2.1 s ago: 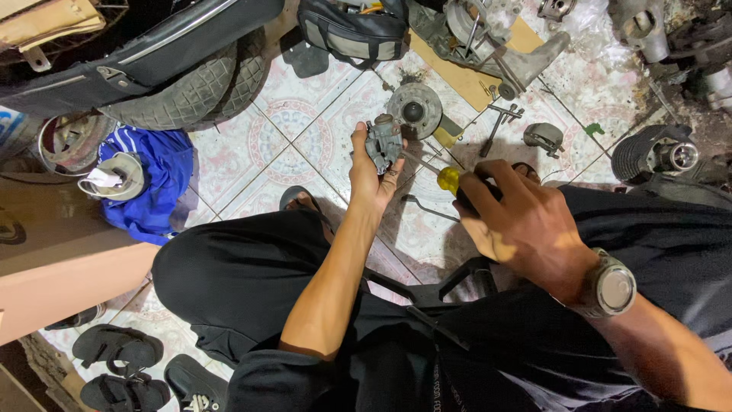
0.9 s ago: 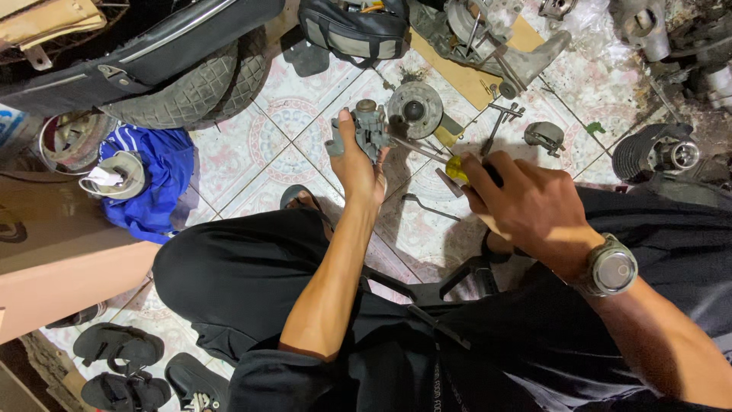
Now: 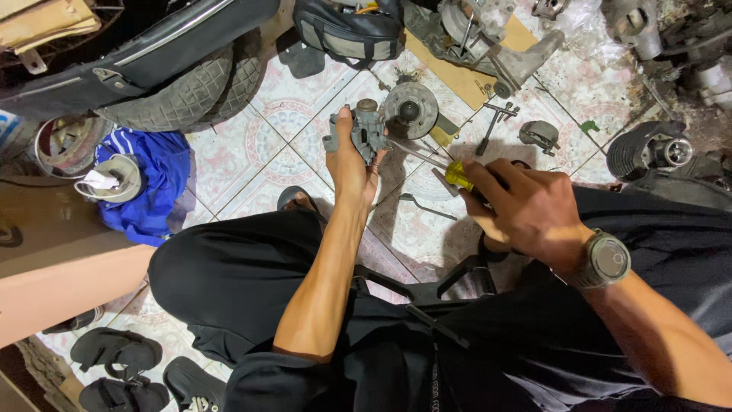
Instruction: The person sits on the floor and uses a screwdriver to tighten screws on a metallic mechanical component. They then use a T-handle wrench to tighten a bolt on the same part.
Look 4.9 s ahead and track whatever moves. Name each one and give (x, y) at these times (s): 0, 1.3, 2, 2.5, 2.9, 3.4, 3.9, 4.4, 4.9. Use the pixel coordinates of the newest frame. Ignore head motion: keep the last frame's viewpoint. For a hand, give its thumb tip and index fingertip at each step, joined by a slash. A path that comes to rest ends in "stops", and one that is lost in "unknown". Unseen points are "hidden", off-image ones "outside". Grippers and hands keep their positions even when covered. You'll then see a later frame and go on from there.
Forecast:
gray metal carburetor: (364, 130) (384, 138) (393, 138) (389, 133) (401, 143) (403, 143) (401, 137) (438, 132) (441, 129)
yellow and black screwdriver: (456, 173) (446, 168) (457, 174) (463, 172) (452, 171) (449, 181) (496, 141) (498, 120) (520, 110)
left hand: (346, 109)/(356, 123) (336, 109)/(370, 106) (341, 106)/(380, 105) (338, 102)/(375, 98) (350, 108)/(389, 107) (354, 106)/(392, 109) (343, 121)/(386, 117) (456, 158)/(422, 116) (456, 163)/(412, 111)
right hand: (462, 200)/(464, 173) (413, 170)/(420, 196) (422, 184)/(421, 186) (430, 175)/(429, 189) (419, 178)/(420, 197) (422, 190)/(425, 204) (467, 143)/(459, 139) (473, 117)/(467, 112) (495, 113)/(481, 103)

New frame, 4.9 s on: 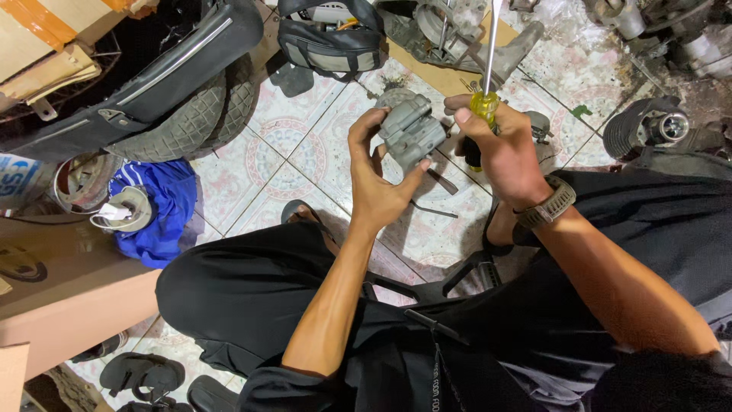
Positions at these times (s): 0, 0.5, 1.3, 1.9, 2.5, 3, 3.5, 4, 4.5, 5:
gray metal carburetor: (411, 130) (391, 143) (383, 140) (377, 144) (390, 151) (414, 155) (414, 158) (390, 155) (385, 160) (391, 161)
yellow and black screwdriver: (484, 104) (493, 98) (478, 113) (445, 135) (461, 133) (483, 120) (482, 120) (499, 115) (484, 141) (486, 143)
left hand: (430, 161)/(382, 117) (393, 167)/(369, 113) (380, 166)/(370, 114) (378, 172)/(354, 122) (396, 180)/(367, 111) (427, 181)/(395, 108) (439, 179)/(406, 122) (411, 177)/(373, 124) (389, 176)/(376, 136) (397, 176)/(387, 141)
right hand: (459, 110)/(447, 102) (465, 112)/(454, 97) (449, 131)/(442, 125) (410, 152)/(416, 158) (435, 163)/(433, 167) (444, 146)/(455, 150) (452, 149)/(454, 144) (482, 126)/(480, 101) (463, 143)/(456, 128) (465, 148)/(429, 117)

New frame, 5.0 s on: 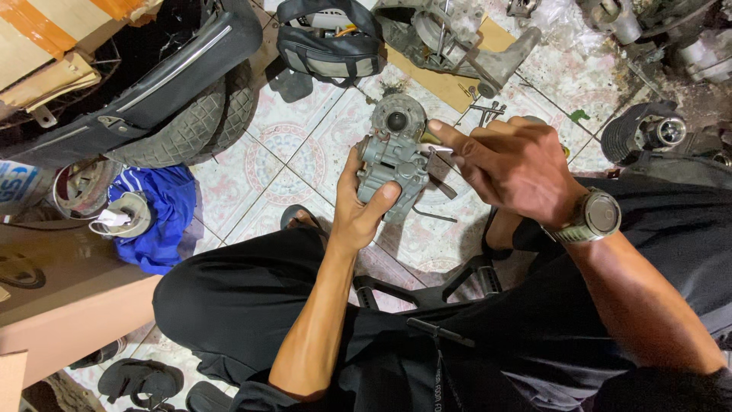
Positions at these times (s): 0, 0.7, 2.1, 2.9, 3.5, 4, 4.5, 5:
gray metal carburetor: (392, 169) (401, 172) (406, 157) (457, 118) (379, 135) (359, 135) (358, 138) (368, 145)
yellow and black screwdriver: (486, 151) (478, 142) (534, 109) (516, 96) (494, 129) (488, 126) (484, 122) (471, 121)
left hand: (398, 184)/(388, 149) (426, 195)/(382, 144) (424, 184)/(389, 118) (443, 153)/(403, 81) (351, 128)/(357, 131) (329, 124)/(351, 120) (334, 132)/(353, 126) (344, 141)/(361, 133)
right hand: (465, 156)/(430, 126) (469, 150)/(449, 125) (486, 109)/(479, 88) (472, 104)/(490, 93) (464, 124)/(472, 121) (463, 104)/(466, 93) (468, 104)/(467, 101) (446, 115)/(453, 110)

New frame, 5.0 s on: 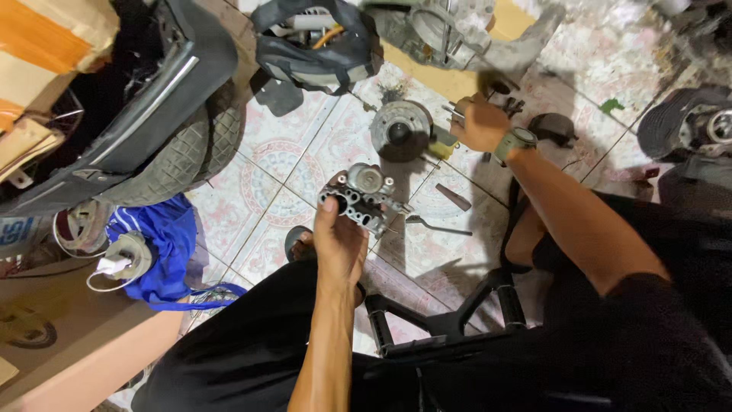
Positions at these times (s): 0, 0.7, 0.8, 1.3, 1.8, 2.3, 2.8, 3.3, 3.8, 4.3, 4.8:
gray metal carburetor: (363, 198) (391, 236) (397, 240) (404, 236) (401, 238) (407, 243) (396, 238) (395, 235) (406, 242) (411, 252) (411, 253)
yellow and black screwdriver: (483, 128) (554, 290) (550, 311) (511, 330) (501, 332) (500, 298) (499, 157) (446, 175) (497, 228) (477, 249) (465, 249)
slim brass carburetor jet: hidden (472, 251) (451, 275) (420, 313) (412, 302) hidden hidden hidden hidden hidden hidden
left hand: (334, 200)/(354, 181) (366, 244)/(368, 209) (373, 245)/(372, 215) (381, 239)/(376, 223) (375, 238)/(371, 229) (378, 240)/(384, 257) (389, 240)/(371, 216) (384, 237)/(373, 211) (369, 223)/(381, 219) (379, 232)/(391, 219) (380, 234)/(394, 212)
right hand: (453, 124)/(461, 115) (484, 258)/(473, 244) (480, 289)/(470, 279) (441, 316)/(427, 304) (428, 306)/(416, 302) (464, 264)/(437, 250) (662, 133)/(524, 157) (439, 253)/(452, 209) (438, 283)/(428, 266) (437, 277)/(421, 274) (435, 275)/(416, 269)

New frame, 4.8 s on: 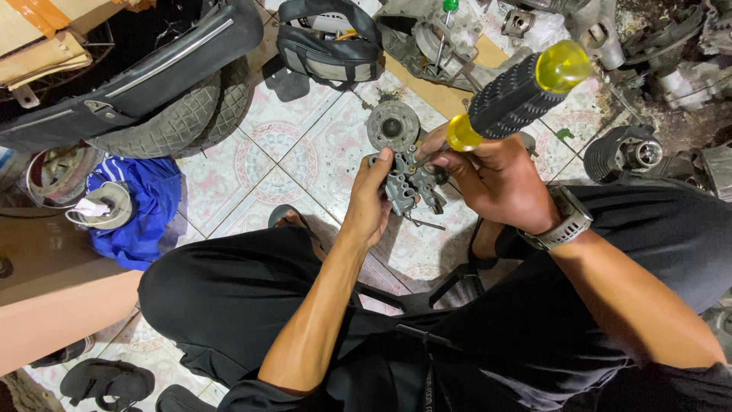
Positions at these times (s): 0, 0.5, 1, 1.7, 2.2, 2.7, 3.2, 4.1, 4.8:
yellow and black screwdriver: (464, 133) (462, 144) (465, 137) (467, 130) (457, 140) (452, 136) (450, 135) (459, 131) (463, 135)
left hand: (389, 150)/(398, 148) (392, 157)/(372, 159) (393, 154)/(403, 157) (393, 154)/(398, 152) (391, 152)/(403, 160) (397, 152)/(404, 162) (394, 150)/(402, 160) (391, 151)/(400, 160) (395, 154)/(411, 160)
right hand: (438, 159)/(424, 151) (424, 170)/(422, 166) (437, 159)/(428, 155) (432, 161)/(427, 162) (433, 160)/(425, 157) (434, 155)/(426, 155) (433, 153)/(424, 152) (449, 148)/(435, 132) (443, 155)/(437, 151)

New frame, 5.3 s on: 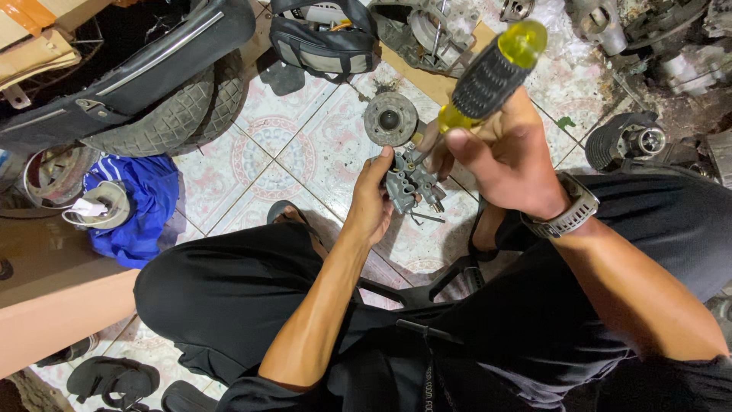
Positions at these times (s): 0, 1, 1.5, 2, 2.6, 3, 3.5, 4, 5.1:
right hand: (450, 132)/(458, 107) (457, 132)/(438, 104) (446, 133)/(438, 126) (437, 145)/(438, 153) (449, 130)/(442, 120) (454, 133)/(445, 115) (453, 130)/(442, 104) (451, 135)/(442, 125) (450, 135)/(447, 118)

